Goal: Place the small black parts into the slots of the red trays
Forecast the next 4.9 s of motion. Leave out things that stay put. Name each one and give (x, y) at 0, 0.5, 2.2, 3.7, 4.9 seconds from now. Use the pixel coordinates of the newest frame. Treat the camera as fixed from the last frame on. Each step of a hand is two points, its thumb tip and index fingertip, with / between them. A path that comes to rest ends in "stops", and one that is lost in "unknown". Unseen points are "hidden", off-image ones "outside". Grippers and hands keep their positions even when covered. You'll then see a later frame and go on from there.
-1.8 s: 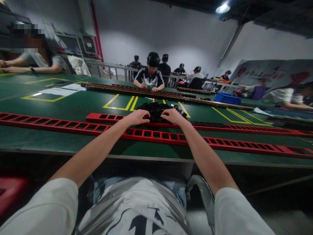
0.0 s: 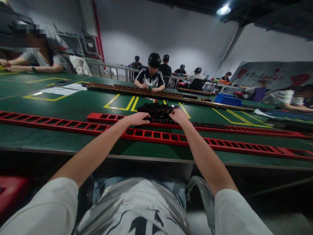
left hand: (149, 122)/(150, 118) (154, 110)/(155, 109) unknown

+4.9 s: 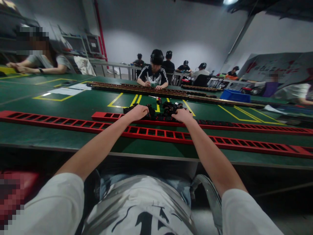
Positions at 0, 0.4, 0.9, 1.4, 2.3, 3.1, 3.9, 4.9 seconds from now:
left hand: (146, 110)/(149, 113) (147, 111)/(150, 112) (146, 111)/(150, 112) (145, 110)/(149, 112) (144, 112)/(149, 111) (145, 112)/(150, 111) (147, 116)/(148, 116) (138, 113)/(139, 111)

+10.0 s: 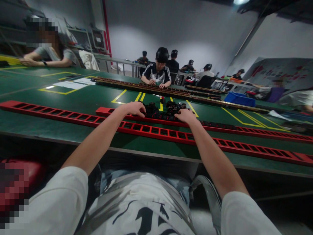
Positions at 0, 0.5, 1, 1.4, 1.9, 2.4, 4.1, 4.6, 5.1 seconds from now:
left hand: (144, 117)/(145, 114) (145, 116)/(145, 114) (136, 107)/(136, 107) (134, 110)/(138, 106) (139, 107)/(141, 105) (141, 103)/(143, 98) (140, 109)/(139, 111) stops

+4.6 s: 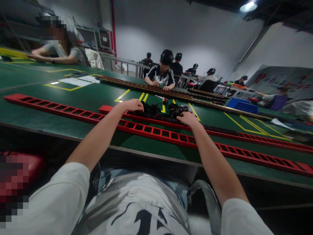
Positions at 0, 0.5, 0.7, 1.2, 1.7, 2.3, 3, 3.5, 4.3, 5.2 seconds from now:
left hand: (142, 110)/(142, 112) (140, 110)/(141, 113) (140, 110)/(141, 113) (141, 112)/(140, 113) (139, 104)/(139, 107) (124, 100)/(122, 103) (150, 121)/(148, 115) (151, 117)/(148, 115) (170, 106)/(166, 102) (174, 128)/(170, 121)

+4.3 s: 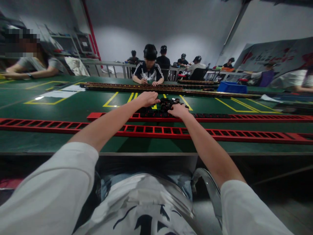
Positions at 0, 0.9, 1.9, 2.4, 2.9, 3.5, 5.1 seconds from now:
long red slotted tray: (200, 119) (200, 119) (137, 117) (129, 114) (128, 116) (122, 117) (124, 119)
left hand: (159, 101)/(155, 98) (167, 122)/(163, 116) (74, 119)/(78, 111) (65, 115)/(74, 106) unknown
right hand: (168, 111)/(171, 109) (169, 109)/(171, 108) (179, 113)/(180, 111) (178, 119)/(175, 109) (159, 122)/(157, 113) (169, 124)/(168, 119) (164, 98)/(169, 96)

